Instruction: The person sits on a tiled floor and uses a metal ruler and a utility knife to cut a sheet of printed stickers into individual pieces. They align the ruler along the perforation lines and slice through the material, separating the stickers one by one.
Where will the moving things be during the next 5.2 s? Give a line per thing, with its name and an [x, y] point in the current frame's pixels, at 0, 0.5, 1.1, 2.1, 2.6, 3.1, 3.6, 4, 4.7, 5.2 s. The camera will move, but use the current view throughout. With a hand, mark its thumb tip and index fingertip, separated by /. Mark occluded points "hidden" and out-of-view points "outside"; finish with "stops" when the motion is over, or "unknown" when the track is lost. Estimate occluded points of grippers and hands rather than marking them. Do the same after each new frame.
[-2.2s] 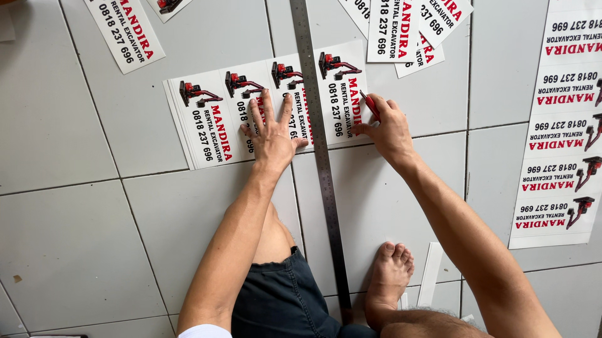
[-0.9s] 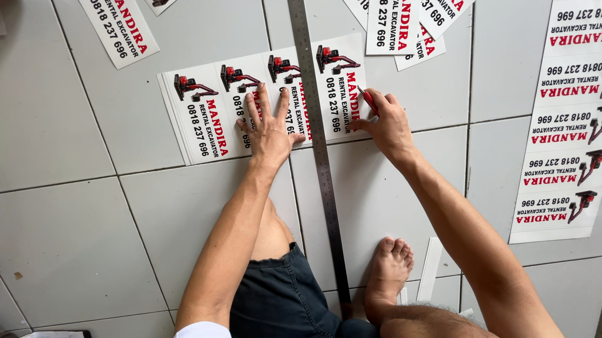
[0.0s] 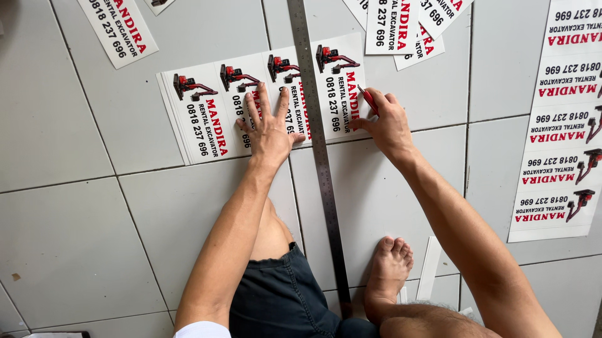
red utility knife: [369, 100] [369, 99] [370, 99] [368, 99] [368, 99] [368, 100] [344, 68] [318, 64] [318, 102] [332, 172]
left hand: [305, 138]/[286, 88] [306, 139]/[286, 88] [305, 138]/[286, 88] [305, 138]/[286, 87] [305, 138]/[286, 88] [318, 137]/[305, 73] [317, 141]/[305, 75] [316, 140]/[307, 71] [306, 116]/[307, 71] [320, 140]/[306, 74]
right hand: [348, 123]/[363, 91] [348, 123]/[363, 91] [348, 123]/[363, 91] [347, 124]/[363, 90] [347, 123]/[363, 91] [347, 123]/[363, 91] [341, 84]/[350, 59] [315, 78]/[323, 50] [310, 119]/[324, 83] [330, 182]/[332, 156]

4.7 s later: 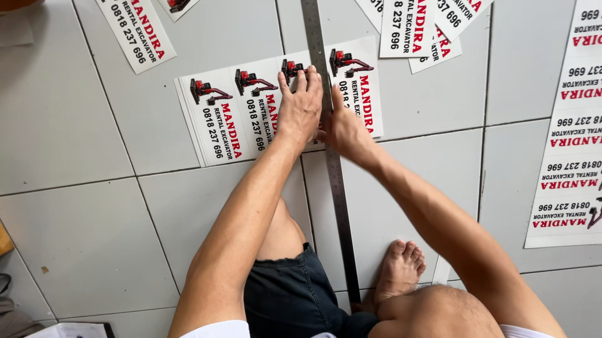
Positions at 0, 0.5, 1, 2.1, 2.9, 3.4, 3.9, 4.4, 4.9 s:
red utility knife: [330, 105] [343, 174] [371, 122] [328, 64] [341, 169] [371, 126] [407, 86] [416, 94] [380, 100]
printed sticker sheet: [279, 102] [279, 102] [279, 102] [279, 102] [279, 102] [279, 102] [279, 102] [250, 109] [301, 96]
cut Mandira sticker: hidden hidden hidden hidden [353, 88] [352, 90] [385, 61] [393, 27] [393, 27]
left hand: [318, 119]/[319, 74] [332, 142]/[319, 77] [331, 144]/[318, 79] [327, 140]/[319, 76] [329, 141]/[318, 71] [329, 144]/[318, 77] [330, 143]/[317, 73] [280, 135]/[256, 97] [324, 126]/[303, 85]
right hand: [322, 122]/[337, 86] [342, 185]/[344, 158] [368, 125]/[378, 90] [323, 76]/[331, 48] [340, 179]/[344, 152] [366, 124]/[386, 97] [395, 87]/[414, 57] [401, 97]/[414, 68] [357, 122]/[372, 97]

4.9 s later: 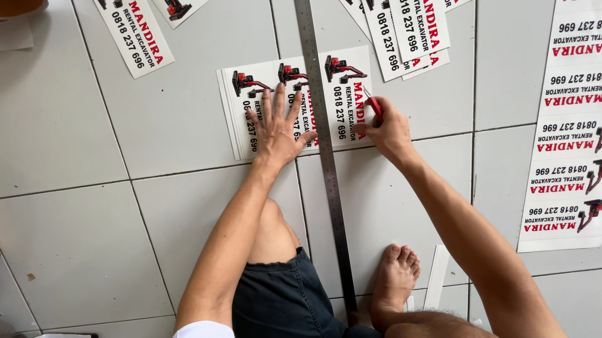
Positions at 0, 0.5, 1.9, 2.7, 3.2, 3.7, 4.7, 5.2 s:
left hand: [320, 131]/[300, 91] [318, 131]/[298, 92] [317, 132]/[297, 92] [317, 132]/[297, 93] [318, 132]/[297, 92] [317, 132]/[297, 92] [321, 132]/[295, 88] [327, 149]/[315, 86]

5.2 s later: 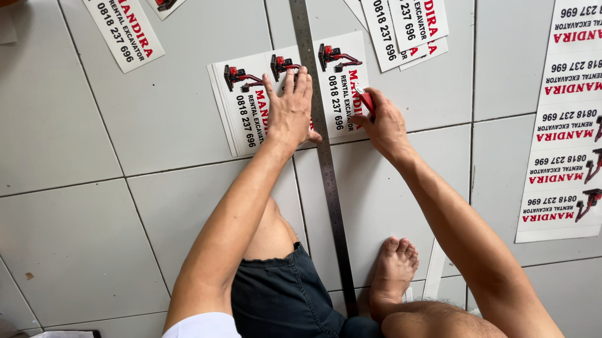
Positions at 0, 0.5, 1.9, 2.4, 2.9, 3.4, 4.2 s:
red utility knife: [366, 100] [333, 59] [335, 172] [355, 107] [357, 65] [315, 62] [358, 89]
cut Mandira sticker: hidden hidden [342, 87] [342, 87] [342, 87] [342, 87] [353, 79]
right hand: [349, 117]/[364, 90] [330, 72]/[338, 43] [335, 183]/[335, 158] [350, 105]/[366, 83] [349, 75]/[357, 51] [312, 78]/[316, 54] [351, 92]/[364, 72]

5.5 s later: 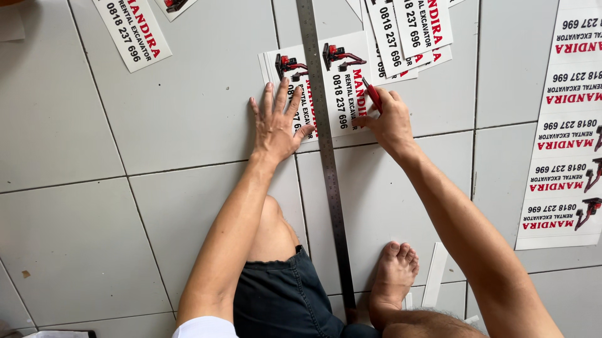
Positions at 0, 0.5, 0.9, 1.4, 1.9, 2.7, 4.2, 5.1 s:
red utility knife: [373, 97] [373, 98] [371, 99] [371, 97] [372, 97] [372, 97] [371, 97] [402, 102]
left hand: [316, 126]/[301, 88] [306, 126]/[291, 86] [304, 126]/[289, 87] [305, 127]/[289, 88] [306, 127]/[289, 88] [307, 128]/[290, 88] [308, 127]/[290, 88] [326, 141]/[315, 75]
right hand: [350, 121]/[366, 92] [351, 123]/[365, 94] [352, 125]/[364, 95] [353, 123]/[365, 94] [352, 122]/[365, 93] [353, 122]/[365, 92] [353, 123]/[365, 93] [386, 129]/[404, 83]

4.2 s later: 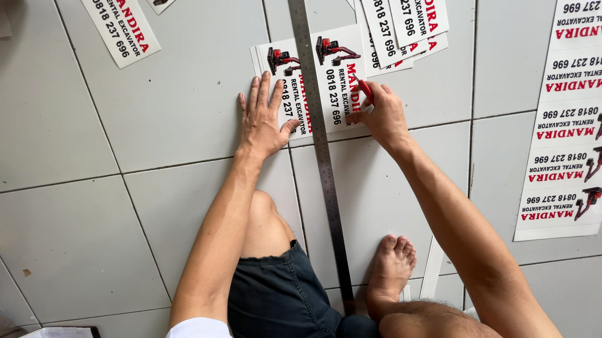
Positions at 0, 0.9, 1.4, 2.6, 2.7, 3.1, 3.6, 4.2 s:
red utility knife: [364, 90] [394, 95] [345, 62] [323, 122] [327, 145] [344, 177] [382, 82] [317, 54]
left hand: [300, 122]/[281, 83] [319, 136]/[306, 68] [321, 140]/[305, 69] [316, 134]/[306, 68] [321, 136]/[305, 66] [319, 137]/[305, 63] stops
right hand: [346, 117]/[358, 85] [379, 123]/[397, 75] [341, 76]/[349, 40] [320, 135]/[322, 107] [327, 155]/[328, 130] [337, 190]/[349, 165] [372, 84]/[397, 61] [314, 70]/[318, 40]

